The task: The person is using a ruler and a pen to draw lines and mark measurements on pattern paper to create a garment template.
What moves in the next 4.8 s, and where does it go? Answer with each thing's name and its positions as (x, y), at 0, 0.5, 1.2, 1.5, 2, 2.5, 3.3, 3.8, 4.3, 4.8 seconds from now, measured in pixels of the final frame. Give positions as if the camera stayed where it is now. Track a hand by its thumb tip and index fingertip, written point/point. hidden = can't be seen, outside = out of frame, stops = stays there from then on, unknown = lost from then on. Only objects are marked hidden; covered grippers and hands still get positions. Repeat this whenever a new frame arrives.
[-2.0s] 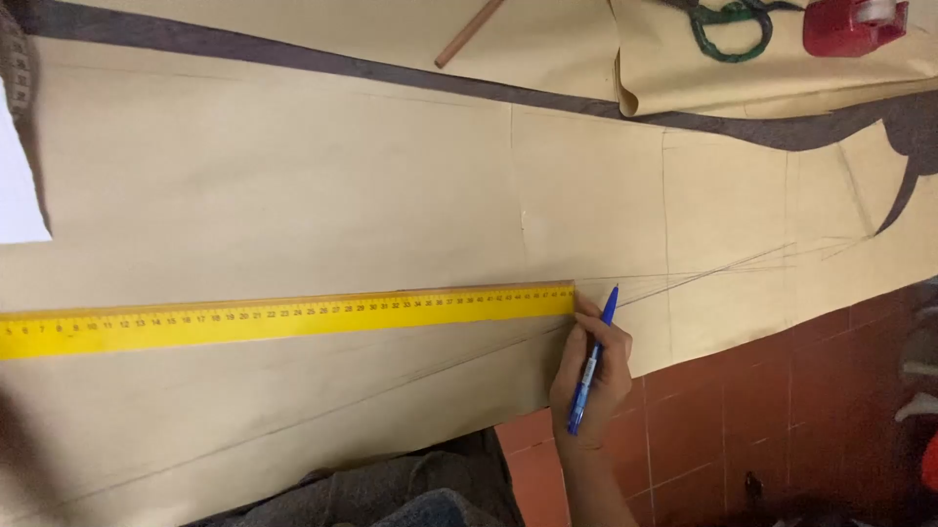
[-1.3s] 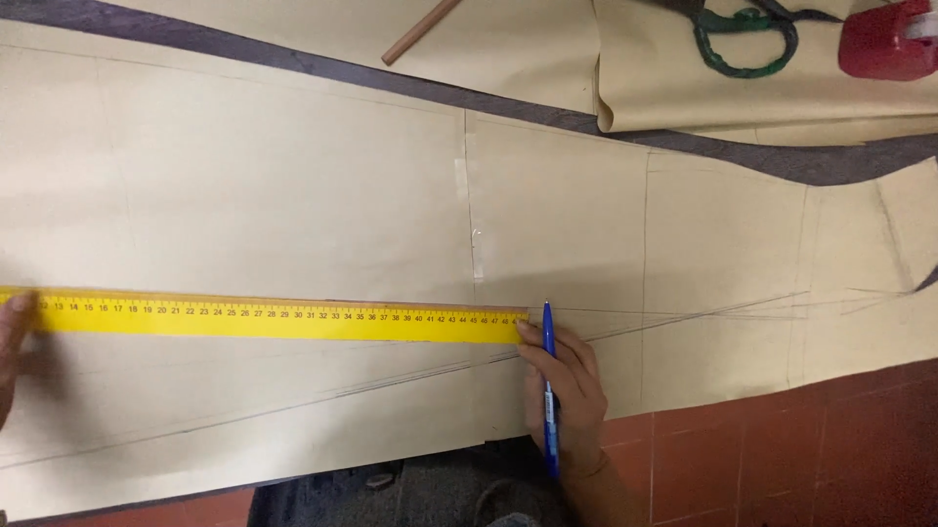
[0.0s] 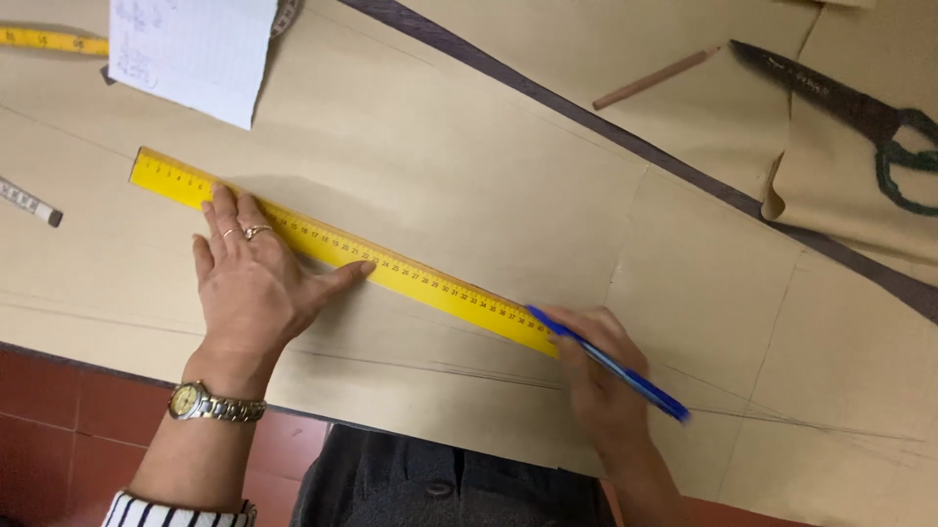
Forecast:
yellow ruler: (384, 269) (384, 267) (307, 244) (323, 243) (348, 255) (394, 268) (168, 194) (125, 179) (154, 178) (146, 175)
blue pen: (608, 363) (558, 312) (214, 160) (143, 131) (303, 188) (693, 359) (419, 335) (365, 343) (395, 341) (390, 346)
left hand: (369, 267)/(232, 189) (377, 266)/(225, 189) (382, 263)/(244, 192) (376, 271)/(274, 214) (383, 266)/(273, 207) (349, 262)/(241, 187) outside outside outside outside
right hand: (560, 334)/(539, 305) (505, 305)/(495, 293) (171, 168)/(172, 168) (97, 141)/(105, 145) (255, 204)/(268, 210) (673, 366)/(671, 349) (397, 325)/(416, 302) (367, 317)/(380, 291) (400, 313)/(413, 292) (402, 316)/(409, 299)

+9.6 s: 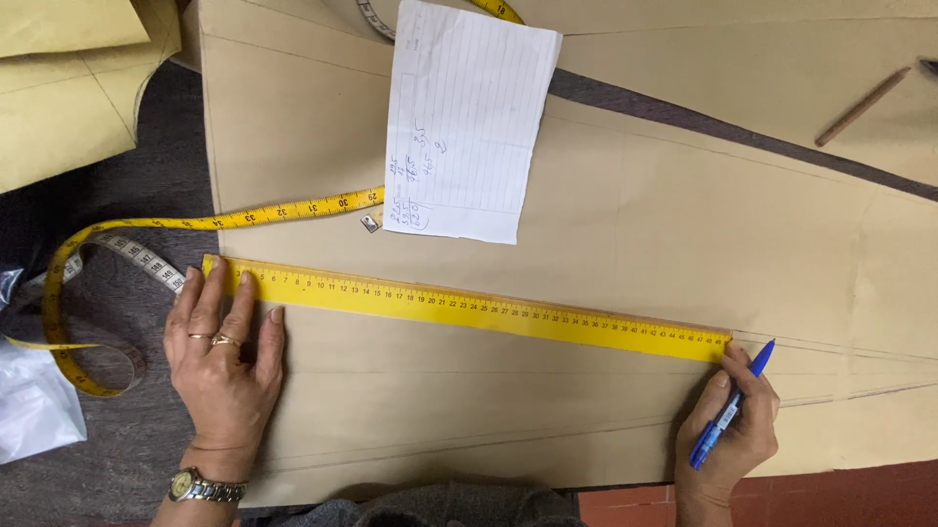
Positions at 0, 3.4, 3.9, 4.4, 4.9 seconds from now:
yellow ruler: (469, 309) (447, 307) (464, 306) (457, 305) (442, 301)
blue pen: (731, 405) (736, 406) (620, 344) (509, 277) (451, 263)
right hand: (730, 375)/(726, 359) (734, 374)/(727, 362) (586, 320)/(566, 296) (458, 279)/(448, 278) (396, 274)/(395, 271)

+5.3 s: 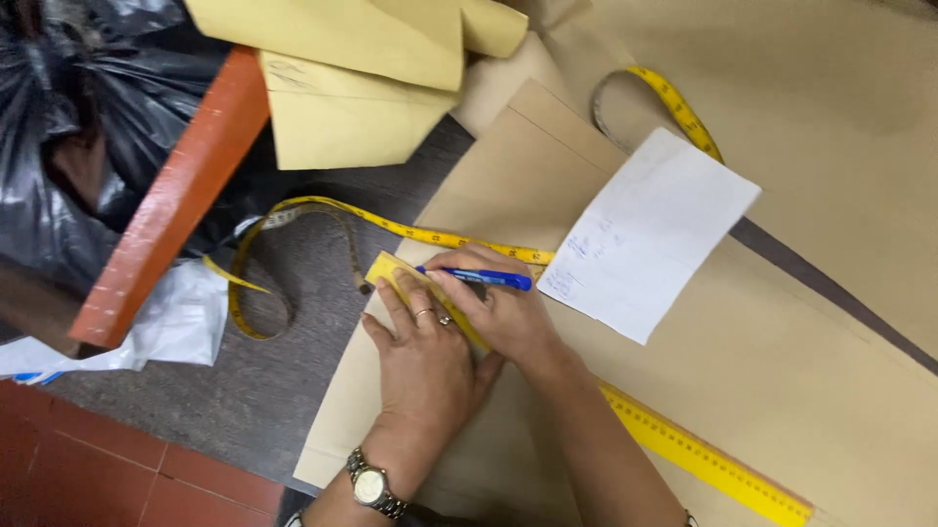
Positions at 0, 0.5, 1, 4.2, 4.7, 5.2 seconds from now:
yellow ruler: (604, 401) (612, 407) (585, 391) hidden (556, 393) outside
blue pen: (478, 277) (468, 271) (746, 491) hidden outside outside
left hand: (504, 352)/(430, 276) (506, 361)/(427, 292) (452, 300)/(425, 260) unknown
right hand: (440, 271)/(435, 269) (427, 273)/(420, 269) (705, 454)/(690, 434) unknown

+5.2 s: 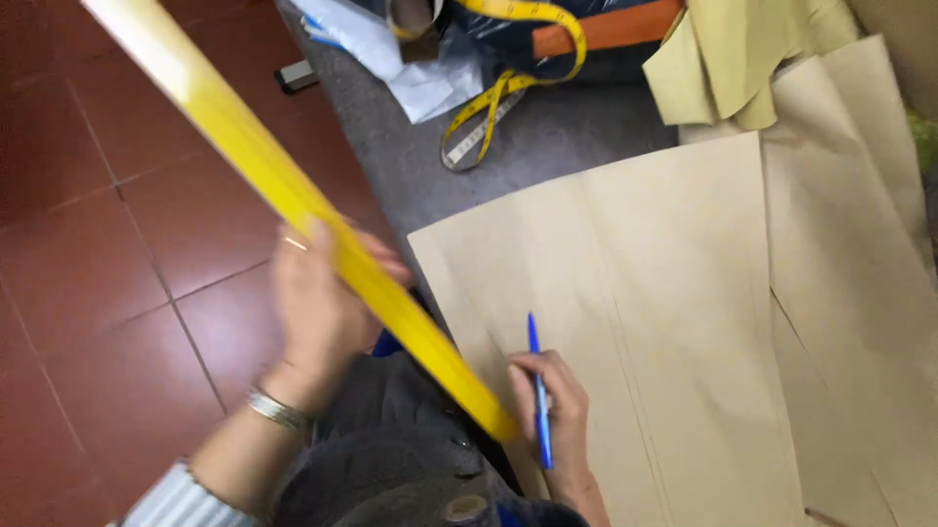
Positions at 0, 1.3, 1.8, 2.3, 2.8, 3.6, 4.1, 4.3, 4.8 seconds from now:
yellow ruler: (286, 190) (302, 263) (316, 248) (320, 246) (304, 249) (324, 240) (325, 238) (323, 239) (308, 247)
blue pen: (539, 392) (580, 212) stops
left hand: (319, 222)/(343, 226) (372, 236)/(387, 215) (375, 236)/(390, 209) (375, 233)/(390, 209) stops
right hand: (511, 370)/(508, 364) (549, 193)/(552, 185) (555, 194)/(554, 190) stops

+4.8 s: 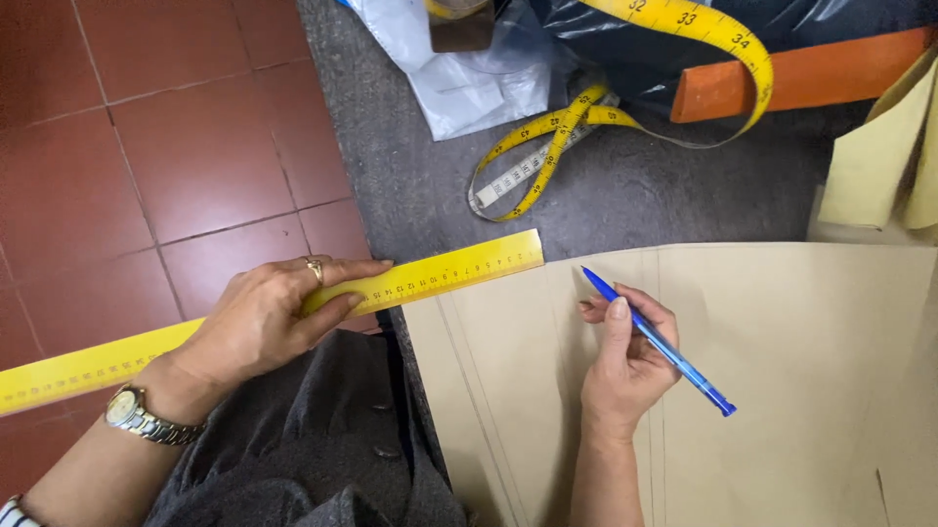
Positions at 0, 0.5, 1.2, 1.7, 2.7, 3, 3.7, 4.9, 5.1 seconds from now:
yellow ruler: (252, 325) (247, 326) (247, 326) (249, 325) (298, 308) (360, 284) (369, 285) stops
blue pen: (658, 341) (656, 340) (656, 339) (657, 338) (725, 359) stops
left hand: (353, 300)/(385, 266) (351, 299)/(385, 264) (352, 298)/(385, 262) (352, 300)/(384, 264) (371, 297)/(401, 253) (461, 268)/(493, 229) (477, 264)/(507, 231) (470, 264)/(501, 230) (468, 264)/(499, 230)
right hand: (621, 303)/(621, 294) (619, 303)/(620, 294) (619, 300)/(621, 291) (620, 301)/(619, 292) (698, 319)/(691, 310) stops

